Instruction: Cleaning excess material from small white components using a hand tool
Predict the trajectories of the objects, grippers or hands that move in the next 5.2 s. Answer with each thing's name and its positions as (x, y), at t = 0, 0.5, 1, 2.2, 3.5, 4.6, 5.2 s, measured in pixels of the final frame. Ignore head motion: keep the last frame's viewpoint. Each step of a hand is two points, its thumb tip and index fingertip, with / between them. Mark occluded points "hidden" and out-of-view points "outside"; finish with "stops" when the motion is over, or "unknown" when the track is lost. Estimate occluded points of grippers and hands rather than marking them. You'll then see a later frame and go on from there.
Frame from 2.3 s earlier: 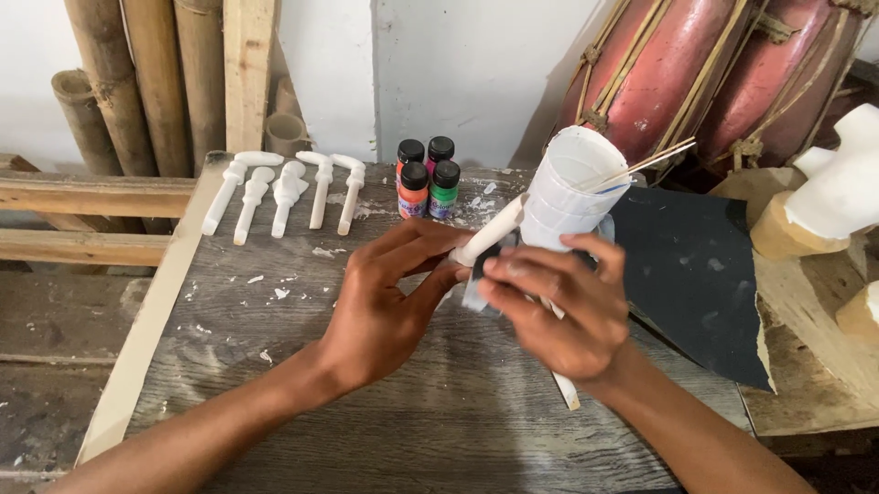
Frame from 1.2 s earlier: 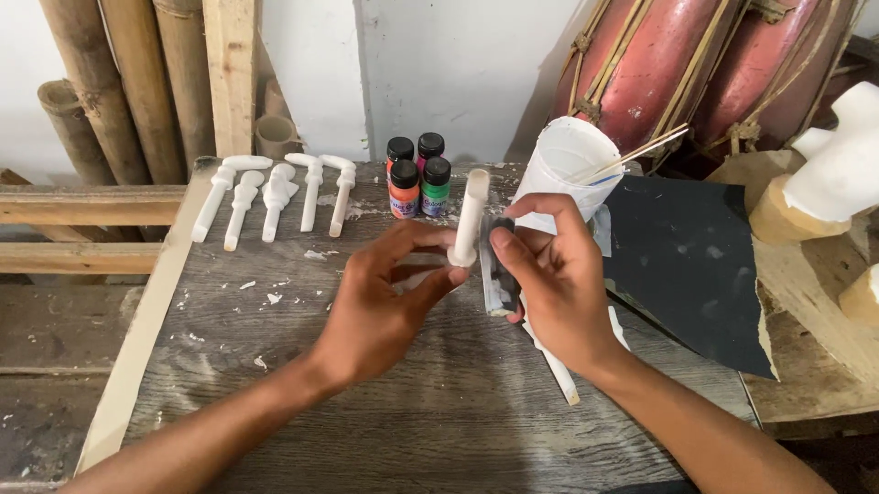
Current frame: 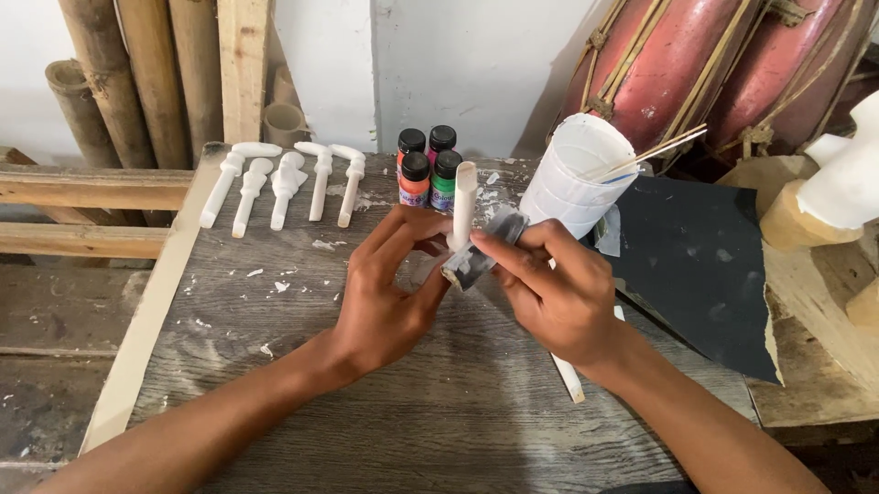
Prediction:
white carved L-shaped piece: (463, 220) (462, 233) (469, 227) (480, 237) (476, 234) (482, 234) (480, 228)
folded gray sandpaper: (485, 248) (485, 264) (491, 260) (492, 276) (486, 265) (496, 264) (502, 241)
left hand: (452, 252)/(458, 223) (459, 263)/(465, 235) (467, 266)/(471, 232) (465, 271)/(480, 238) (467, 283)/(482, 241) (463, 273)/(481, 230) (470, 263)/(479, 230)
right hand: (506, 247)/(481, 236) (508, 258)/(484, 261) (519, 254)/(493, 256) (522, 267)/(494, 269) (512, 256)/(486, 262) (525, 257)/(492, 258) (521, 238)/(495, 240)

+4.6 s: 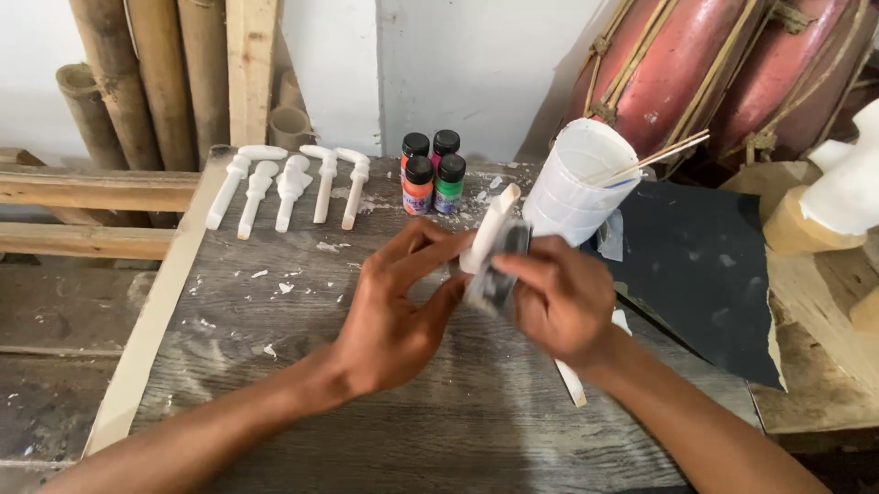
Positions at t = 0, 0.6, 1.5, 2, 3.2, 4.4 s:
white carved L-shaped piece: (485, 237) (483, 231) (471, 244) (481, 257) (490, 262) (495, 257)
folded gray sandpaper: (499, 268) (504, 245) (521, 228) (536, 248) (552, 246) (522, 283)
left hand: (466, 276)/(483, 233) (472, 266)/(482, 234) (466, 272)/(455, 245) (480, 287)/(459, 268) (488, 296)/(472, 269) (491, 296)/(471, 280)
right hand: (527, 261)/(494, 261) (523, 242)/(498, 243) (530, 238)/(537, 205) (511, 236)/(531, 233) (533, 228)/(550, 229) (490, 277)/(510, 273)

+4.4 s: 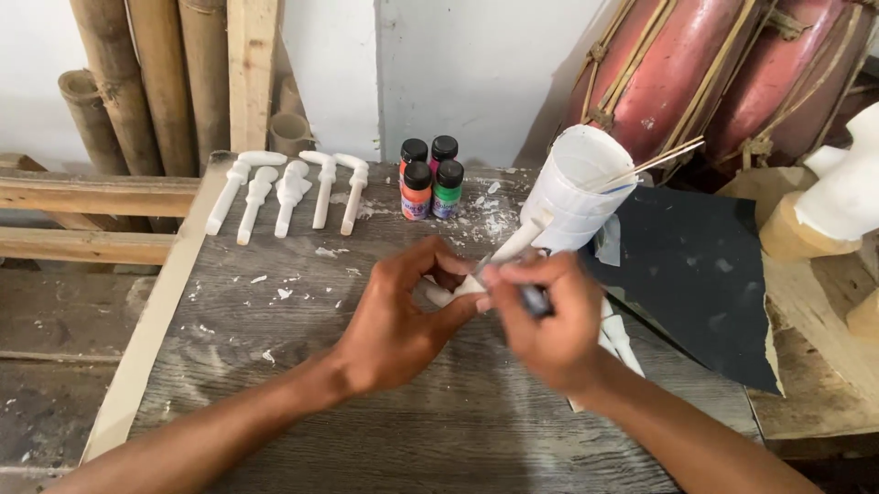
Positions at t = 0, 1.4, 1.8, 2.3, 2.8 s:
folded gray sandpaper: (519, 288) (541, 271) (550, 263) (553, 257) (543, 267)
right hand: (488, 283)/(508, 278) (511, 262)/(530, 254) (520, 252)/(545, 249) (524, 250)/(555, 241) (511, 265)/(546, 254)

